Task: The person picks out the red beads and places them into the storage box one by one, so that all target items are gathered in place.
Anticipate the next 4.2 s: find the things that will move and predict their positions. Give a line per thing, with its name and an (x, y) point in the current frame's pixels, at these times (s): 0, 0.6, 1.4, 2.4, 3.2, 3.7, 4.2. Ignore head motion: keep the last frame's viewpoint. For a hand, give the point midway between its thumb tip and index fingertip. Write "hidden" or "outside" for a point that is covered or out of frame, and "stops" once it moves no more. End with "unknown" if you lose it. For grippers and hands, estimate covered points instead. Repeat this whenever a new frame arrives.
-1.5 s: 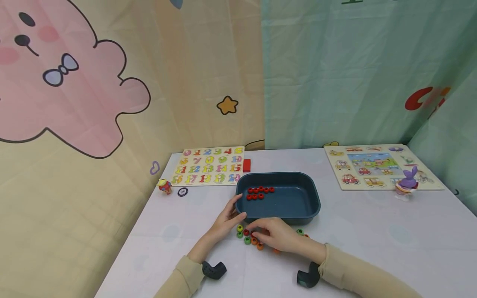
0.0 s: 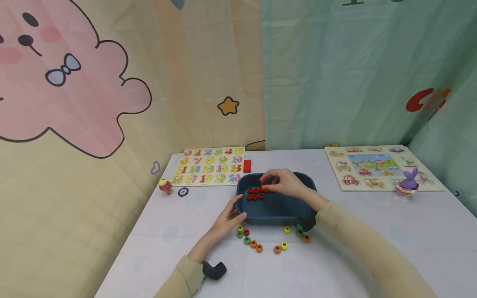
red bead: (262, 186) (266, 196) hidden (267, 196) stops
red bead: (247, 233) (247, 233) (247, 233) (246, 233) (267, 210) (272, 192) (272, 195)
right hand: (261, 185) (262, 196) (254, 201) (244, 236) (263, 214) (269, 193) (269, 197)

